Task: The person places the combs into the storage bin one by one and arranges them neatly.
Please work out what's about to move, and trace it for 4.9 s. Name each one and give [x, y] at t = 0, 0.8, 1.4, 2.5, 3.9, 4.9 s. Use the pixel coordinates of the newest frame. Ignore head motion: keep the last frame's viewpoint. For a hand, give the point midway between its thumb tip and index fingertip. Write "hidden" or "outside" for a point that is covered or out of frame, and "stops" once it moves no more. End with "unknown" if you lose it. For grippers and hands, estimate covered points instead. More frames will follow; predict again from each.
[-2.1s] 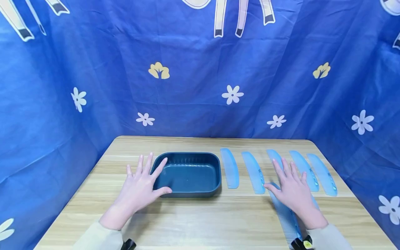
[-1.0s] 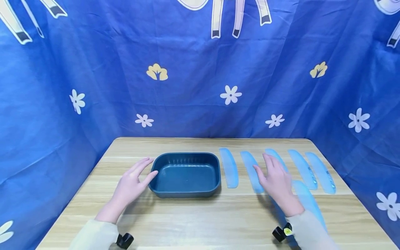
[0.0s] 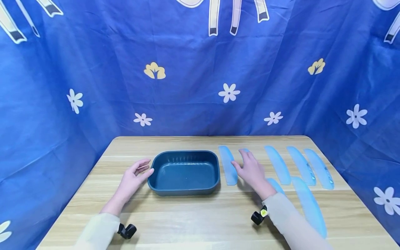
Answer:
light blue plastic comb: [228, 165] [228, 165] [228, 165] [228, 165] [229, 155] [215, 148]
right hand: [225, 156] [218, 159] [217, 161] [220, 161] [223, 150] [209, 144]

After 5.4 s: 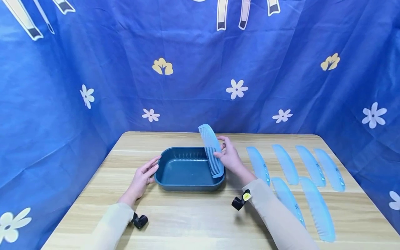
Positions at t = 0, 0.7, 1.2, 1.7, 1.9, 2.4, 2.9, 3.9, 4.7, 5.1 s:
light blue plastic comb: [212, 150] [199, 160] [193, 167] [190, 177] [188, 180] [191, 181] stops
right hand: [205, 145] [191, 156] [185, 164] [180, 174] [179, 177] [182, 173] [188, 164] [209, 151] [226, 153] [235, 156]

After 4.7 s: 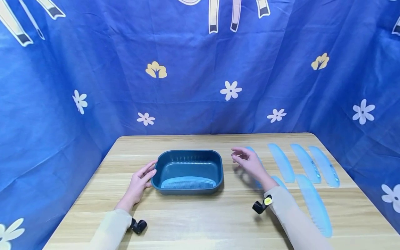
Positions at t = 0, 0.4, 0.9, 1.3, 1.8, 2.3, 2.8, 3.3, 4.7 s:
light blue plastic comb: [258, 167] [258, 167] [258, 167] [258, 167] [258, 167] [255, 167] [255, 167] [254, 167] [247, 160]
right hand: [223, 154] [231, 156] [243, 154] [247, 155] [245, 160] [245, 161] [244, 161] [245, 160] [239, 153]

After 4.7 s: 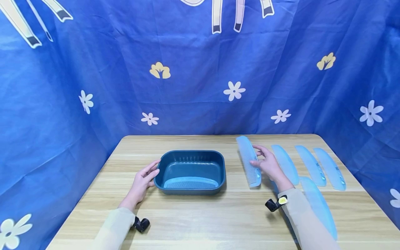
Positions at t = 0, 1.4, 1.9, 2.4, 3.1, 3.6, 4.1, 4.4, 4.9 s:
light blue plastic comb: [249, 161] [226, 151] [217, 150] [207, 153] [201, 159] [196, 162] [194, 166] [193, 168] [194, 170]
right hand: [242, 153] [219, 143] [209, 143] [198, 145] [188, 152] [184, 158] stops

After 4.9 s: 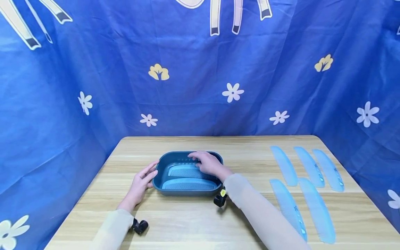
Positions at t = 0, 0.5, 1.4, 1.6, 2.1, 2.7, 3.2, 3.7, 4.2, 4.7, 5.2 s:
right hand: [181, 161] [185, 151] [196, 145] [199, 143] [209, 144] [218, 147] [225, 152] [231, 158] [239, 163] [246, 169] [255, 174]

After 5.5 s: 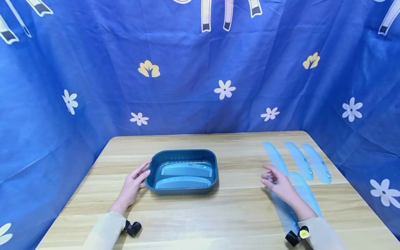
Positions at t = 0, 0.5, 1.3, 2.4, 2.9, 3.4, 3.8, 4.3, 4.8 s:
light blue plastic comb: [281, 206] [281, 206] [281, 206] [281, 204] [281, 204] [280, 204] [279, 203] [277, 200] [273, 195]
right hand: [252, 174] [260, 179] [267, 189] [267, 193] [267, 193] [267, 191] [268, 190] [266, 186] [262, 181]

